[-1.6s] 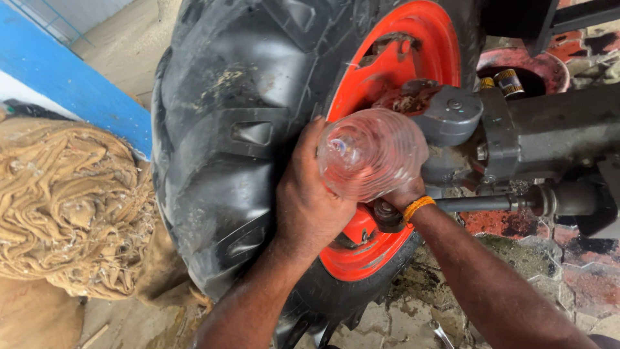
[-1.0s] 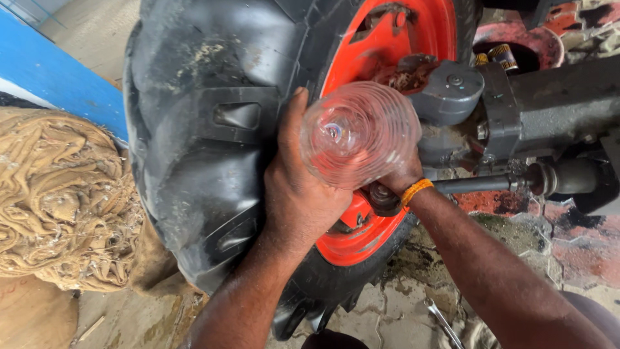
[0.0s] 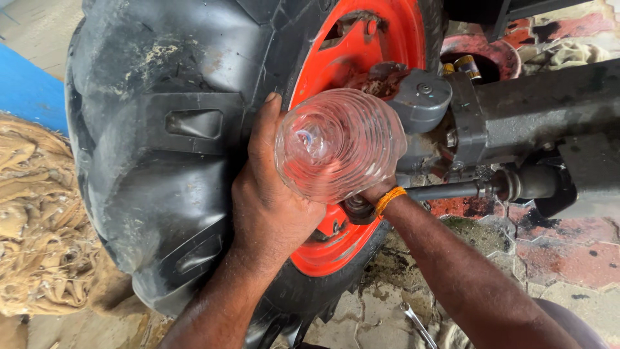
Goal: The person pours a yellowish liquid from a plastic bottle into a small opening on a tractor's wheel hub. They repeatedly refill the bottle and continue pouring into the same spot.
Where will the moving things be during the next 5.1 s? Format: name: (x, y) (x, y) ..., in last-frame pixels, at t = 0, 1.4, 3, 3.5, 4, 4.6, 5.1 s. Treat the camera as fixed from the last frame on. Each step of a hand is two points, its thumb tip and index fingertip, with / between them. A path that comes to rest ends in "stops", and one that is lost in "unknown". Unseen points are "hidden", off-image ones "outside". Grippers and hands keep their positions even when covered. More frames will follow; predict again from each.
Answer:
large clear ribbed cut plastic bottle: (339, 145) (356, 141) hidden hidden (333, 150) (359, 155) (365, 161)
right hand: (332, 156)/(339, 133) (325, 157)/(331, 136) (348, 160)/(350, 138) (349, 157)/(351, 135) (339, 158)/(345, 134) (355, 166)/(350, 157) (359, 144)/(354, 135)

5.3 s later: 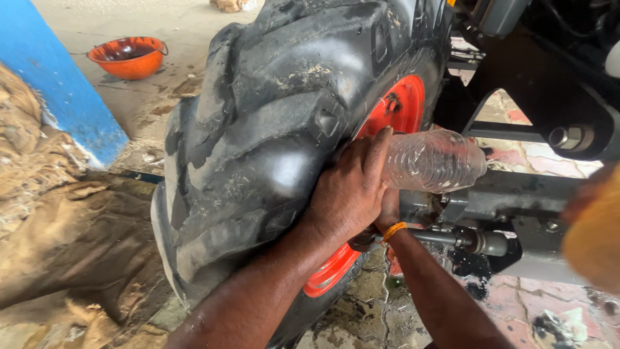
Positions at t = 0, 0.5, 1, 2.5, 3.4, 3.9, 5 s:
large clear ribbed cut plastic bottle: (431, 161) (430, 155) (421, 153) (415, 143) (413, 141) (416, 138) (416, 143)
left hand: (387, 187)/(384, 127) (382, 185)/(376, 119) (375, 171)/(372, 115) (390, 172)/(384, 105) (391, 171)/(384, 104) (392, 171)/(387, 105) (387, 175)/(391, 108)
right hand: (370, 178)/(369, 169) (370, 178)/(370, 170) (372, 177)/(370, 168) (355, 176)/(357, 166) (353, 176)/(357, 162) (355, 176)/(358, 162) (360, 174)/(362, 161)

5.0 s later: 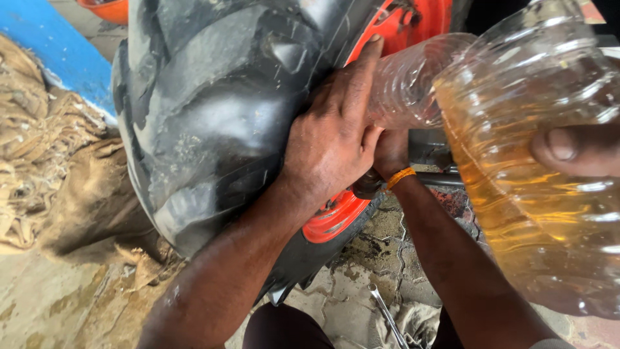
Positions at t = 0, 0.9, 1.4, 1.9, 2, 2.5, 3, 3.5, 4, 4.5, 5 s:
large clear ribbed cut plastic bottle: (412, 84) (403, 81) (405, 82) (399, 80) (399, 82) (395, 82) (395, 81) (400, 81) (404, 77) (411, 82) (413, 82)
left hand: (379, 130)/(368, 39) (371, 123)/(353, 42) (370, 123)/(344, 42) (364, 116)/(333, 43) (362, 113)/(332, 45) (364, 116)/(326, 44) (361, 115)/(322, 53) (365, 113)/(332, 50) (374, 106)/(340, 48) (374, 114)/(356, 57) (374, 112)/(356, 72)
right hand: (362, 123)/(363, 108) (359, 116)/(362, 112) (370, 111)/(368, 110) (375, 102)/(373, 106) (376, 101)/(373, 105) (375, 102)/(372, 104) (373, 104)/(370, 104) (372, 103)/(369, 103) (371, 103)/(368, 101) (366, 103)/(368, 107) (364, 98)/(362, 99)

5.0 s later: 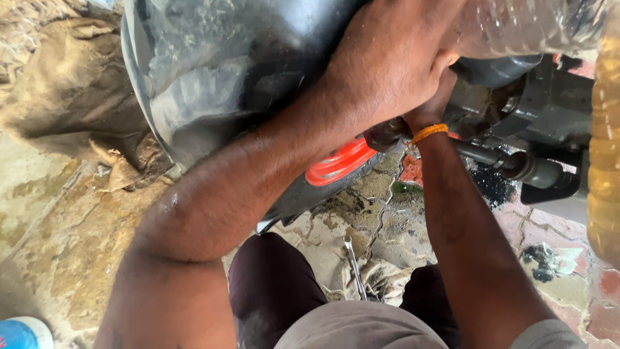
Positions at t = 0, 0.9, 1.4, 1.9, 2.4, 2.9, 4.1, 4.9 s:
large clear ribbed cut plastic bottle: (528, 25) (532, 30) (526, 26) (527, 24) (525, 12) (512, 15) (506, 15) (506, 17)
left hand: (455, 58)/outside (459, 55)/(450, 18) (453, 56)/(459, 8) (446, 59)/(450, 17) (444, 50)/outside (443, 43)/outside (440, 39)/outside (445, 45)/outside
right hand: (420, 53)/(415, 56) (405, 57)/(411, 56) (416, 52)/(411, 57) (440, 49)/(414, 54) (445, 53)/(415, 48) (444, 53)/(425, 40) (439, 50)/(427, 35) (455, 54)/(422, 39)

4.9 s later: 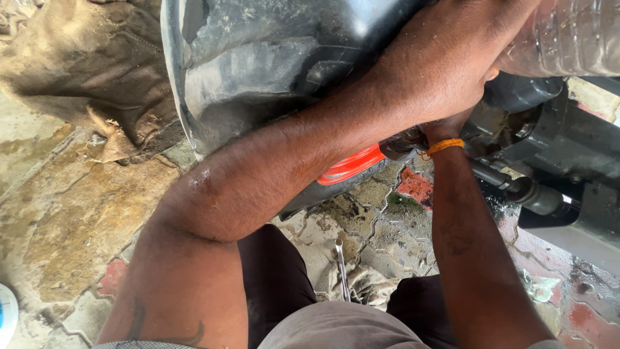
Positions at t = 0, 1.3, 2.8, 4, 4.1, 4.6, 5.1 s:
large clear ribbed cut plastic bottle: (566, 37) outside (559, 9) outside outside outside (590, 43)
left hand: (495, 57)/outside (492, 67)/outside (519, 82)/outside (552, 60)/outside (549, 62)/outside (552, 60)/outside (557, 106)/outside
right hand: (485, 72)/(454, 53) (440, 84)/(440, 78) (434, 97)/(446, 91) (434, 94)/(444, 87) (434, 93)/(442, 86) (435, 94)/(445, 82) (423, 100)/(432, 93)

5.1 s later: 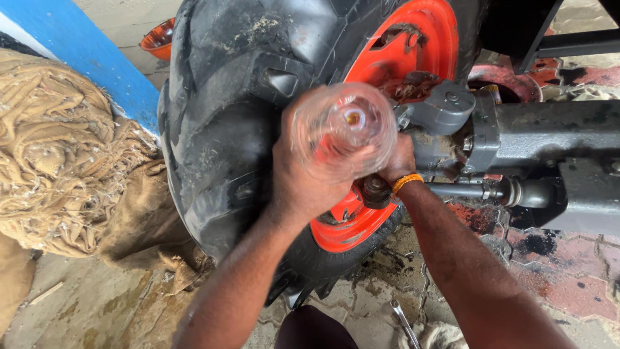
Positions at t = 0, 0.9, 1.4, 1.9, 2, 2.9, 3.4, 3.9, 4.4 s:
large clear ribbed cut plastic bottle: (344, 131) (412, 273) (406, 293) (375, 291) stops
left hand: (373, 155)/(323, 93) (390, 294)/(392, 267) (393, 298)/(388, 284) (411, 266)/(400, 246) (405, 254)/(393, 236) (370, 196)/(350, 176) (376, 198)/(355, 175) (361, 156)/(328, 138) (366, 138)/(344, 120)

